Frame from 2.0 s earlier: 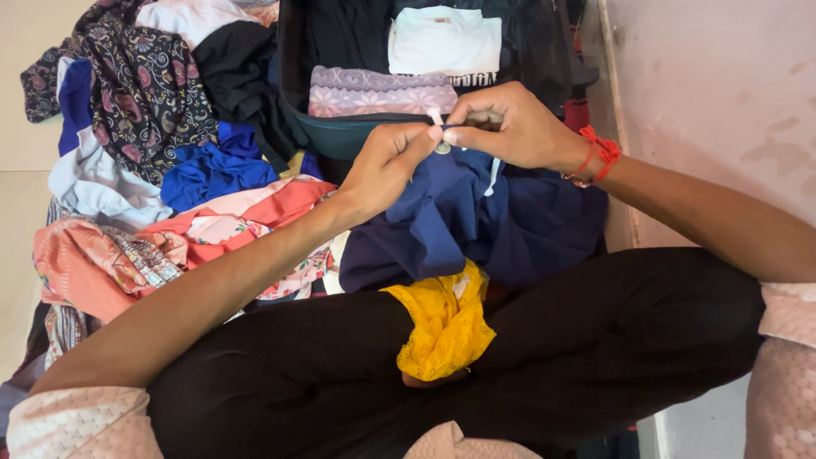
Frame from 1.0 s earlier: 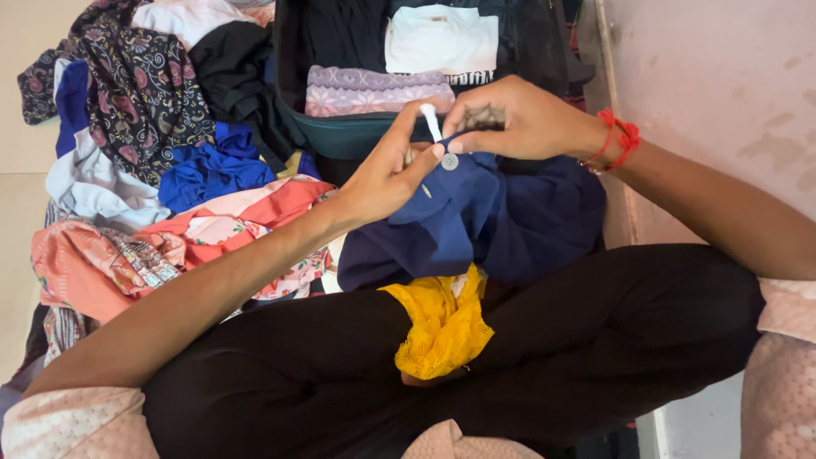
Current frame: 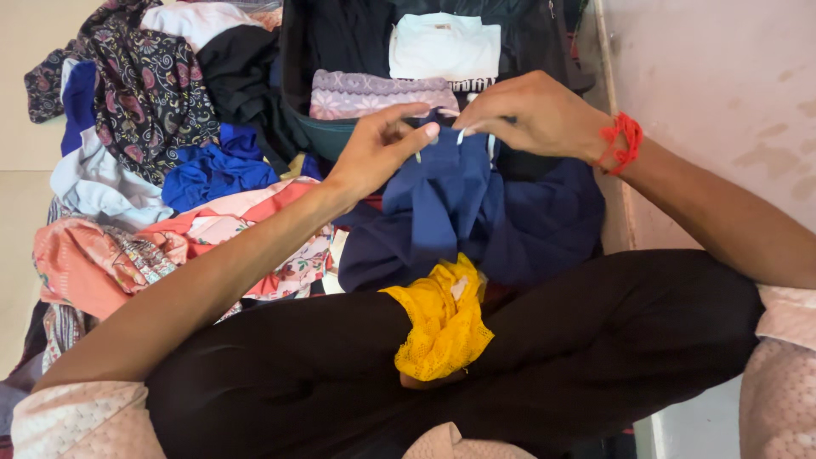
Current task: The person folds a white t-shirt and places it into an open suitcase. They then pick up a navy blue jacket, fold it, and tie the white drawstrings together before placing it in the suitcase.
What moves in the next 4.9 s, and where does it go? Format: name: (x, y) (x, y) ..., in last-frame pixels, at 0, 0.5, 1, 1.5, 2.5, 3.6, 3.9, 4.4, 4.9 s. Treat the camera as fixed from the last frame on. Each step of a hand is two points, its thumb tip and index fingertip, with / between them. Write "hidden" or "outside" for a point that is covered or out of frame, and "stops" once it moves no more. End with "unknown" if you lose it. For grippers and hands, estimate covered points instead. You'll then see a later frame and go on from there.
left hand: (427, 130)/(429, 111) (413, 187)/(426, 189) (389, 120)/(378, 88) (374, 77)/(375, 79) (403, 97)/(402, 82) (428, 109)/(440, 103) (438, 140)/(435, 126) (452, 133)/(461, 118) (404, 77)/(394, 97)
right hand: (475, 133)/(461, 125) (458, 178)/(438, 172) (480, 129)/(483, 117) (500, 124)/(484, 120) (505, 66)/(498, 73) (460, 102)/(449, 111) (467, 118)/(459, 106) (463, 113)/(478, 98) (476, 89)/(482, 83)

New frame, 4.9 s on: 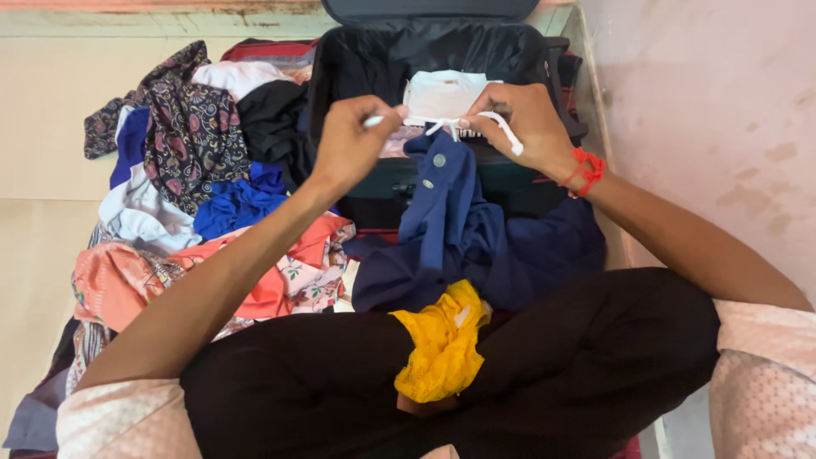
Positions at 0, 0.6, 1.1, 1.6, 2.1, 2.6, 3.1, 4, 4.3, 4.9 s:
left hand: (402, 112)/(394, 129) (366, 98)/(364, 131) (433, 170)/(433, 156) (455, 146)/(463, 152) (445, 138)/(453, 138) (437, 128)/(447, 125) (394, 97)/(398, 99) (442, 160)/(452, 145) (448, 180)/(453, 163) (449, 169)/(450, 163)
right hand: (467, 124)/(472, 119) (489, 126)/(492, 126) (480, 131)/(486, 144) (480, 108)/(472, 131) (456, 150)/(447, 121) (454, 137)/(442, 108) (462, 122)/(452, 124) (459, 166)/(447, 164) (461, 173)/(450, 167) (462, 169)/(454, 162)

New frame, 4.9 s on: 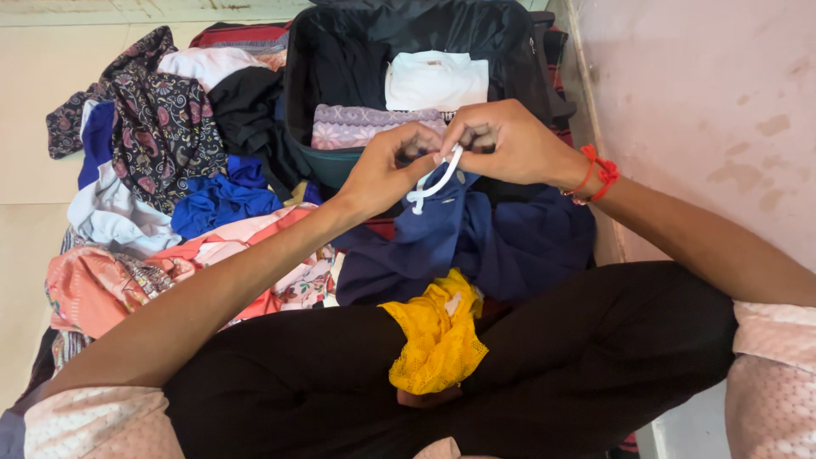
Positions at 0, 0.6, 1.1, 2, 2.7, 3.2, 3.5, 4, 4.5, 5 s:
left hand: (441, 160)/(442, 154) (436, 160)/(436, 158) (438, 153)/(441, 154) (428, 134)/(437, 117) (428, 116)/(429, 124) (428, 133)/(422, 138) (414, 112)/(414, 126) (392, 113)/(383, 116) (388, 117)/(377, 119) (386, 120)/(378, 121)
right hand: (455, 160)/(446, 154) (455, 162)/(445, 152) (446, 152)/(452, 138) (465, 132)/(468, 136) (463, 131)/(468, 133) (459, 140)/(466, 132) (460, 130)/(473, 116) (480, 99)/(491, 103) (482, 103)/(491, 103) (482, 107)/(488, 106)

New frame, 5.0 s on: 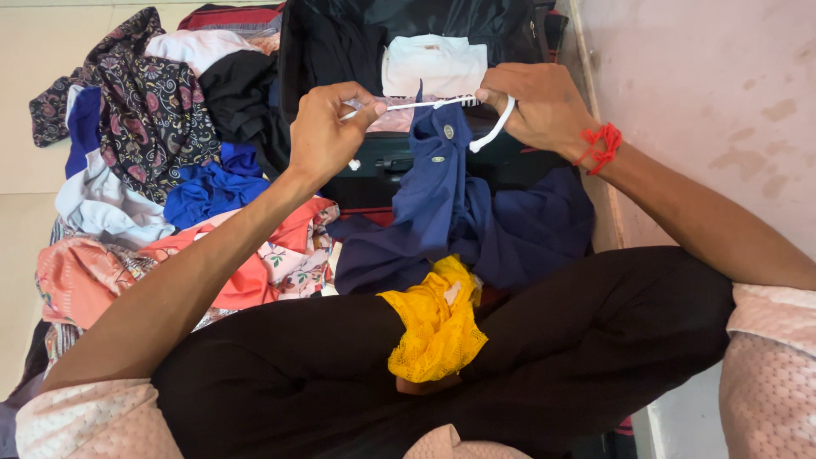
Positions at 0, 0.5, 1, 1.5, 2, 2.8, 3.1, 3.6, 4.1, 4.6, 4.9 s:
left hand: (382, 106)/(374, 108) (387, 110)/(379, 114) (448, 136)/(455, 139) (446, 125)/(453, 132) (425, 104)/(446, 118) (435, 157)/(434, 148) (442, 156)/(438, 150) (443, 135)/(447, 128) (442, 134)/(444, 132) (426, 128)/(423, 129) (416, 120)/(413, 122)
right hand: (480, 93)/(487, 91) (485, 89)/(493, 91) (468, 96)/(460, 113) (454, 134)/(447, 141) (453, 142)/(443, 137) (455, 156)/(446, 149) (448, 155)/(450, 138) (455, 128)/(468, 124) (453, 127)/(455, 115) (461, 117)/(458, 105) (462, 110)/(469, 99)

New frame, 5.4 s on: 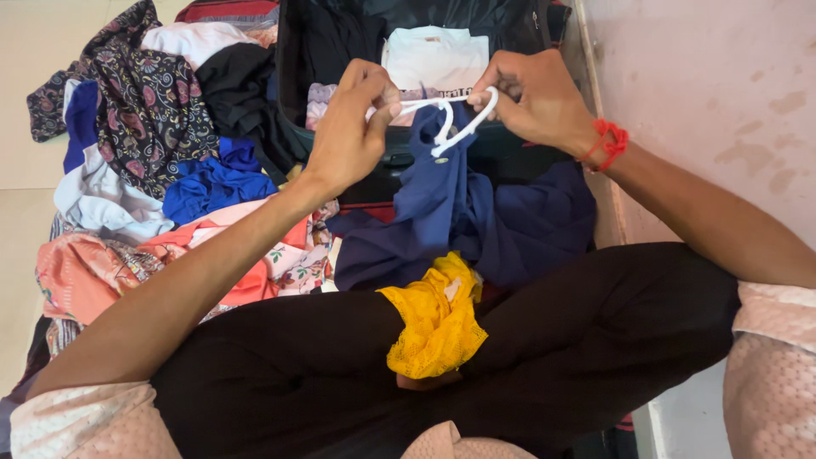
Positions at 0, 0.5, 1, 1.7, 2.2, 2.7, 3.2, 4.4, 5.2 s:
left hand: (394, 110)/(393, 103) (430, 106)/(428, 114) (423, 107)/(435, 102) (429, 113)/(430, 108) (448, 111)/(444, 109) (441, 137)/(445, 114) (442, 142)/(434, 129) (442, 122)/(440, 120) (417, 92)/(424, 111)
right hand: (478, 93)/(481, 93) (485, 109)/(481, 115) (464, 94)/(463, 113) (466, 112)/(448, 98) (449, 139)/(437, 138) (455, 120)/(443, 125) (451, 135)/(438, 131) (463, 121)/(467, 106) (466, 114)/(475, 108)

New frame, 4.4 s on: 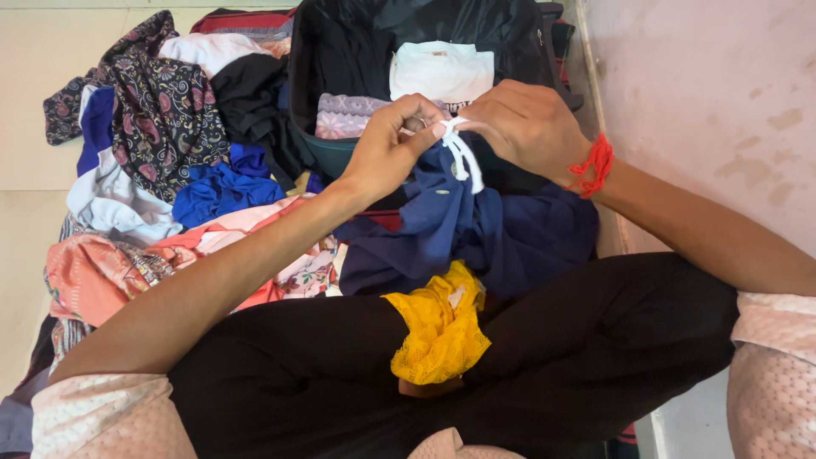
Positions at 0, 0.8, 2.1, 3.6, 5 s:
navy blue jacket with white drawstrings: (464, 224) (464, 222) (468, 226) (467, 206) (441, 182)
left hand: (443, 130)/(441, 128) (419, 100)/(426, 119) (442, 112)/(438, 130) (420, 187)/(418, 186) (291, 130)/(298, 111)
right hand: (464, 129)/(467, 115) (467, 122)/(475, 117) (470, 129)/(477, 145) (478, 104)/(479, 101) (554, 83)/(570, 80)

